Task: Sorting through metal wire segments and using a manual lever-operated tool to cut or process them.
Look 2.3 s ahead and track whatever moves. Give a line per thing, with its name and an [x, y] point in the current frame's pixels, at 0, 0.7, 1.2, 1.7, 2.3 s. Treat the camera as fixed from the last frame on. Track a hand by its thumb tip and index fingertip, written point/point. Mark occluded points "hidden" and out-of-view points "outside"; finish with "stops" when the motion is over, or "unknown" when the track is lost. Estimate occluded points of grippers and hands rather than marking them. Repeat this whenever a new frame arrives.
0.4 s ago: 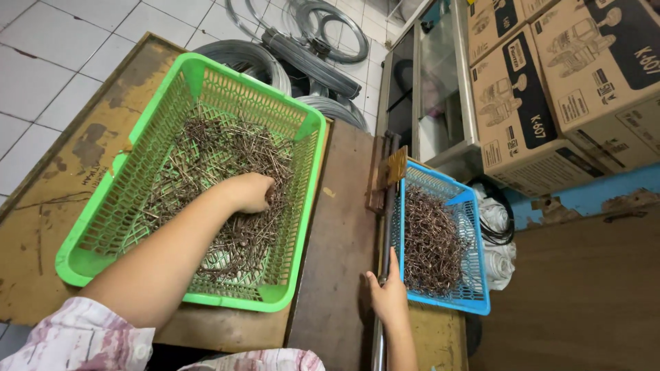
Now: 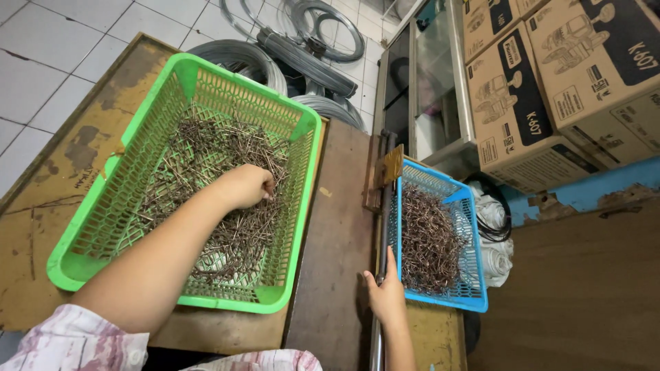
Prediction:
small bunch of copper-colored wire segments: [269, 193] [271, 173] [280, 166] [288, 173] [353, 180]
left hand: [265, 197]/[271, 196] [268, 153]/[275, 158] [280, 154]/[285, 161] [294, 179]/[294, 170] [339, 177]/[339, 183]
right hand: [367, 273]/[390, 247] [367, 275]/[390, 249] [367, 274]/[390, 248] [369, 276]/[392, 244] [391, 278]/[405, 241]

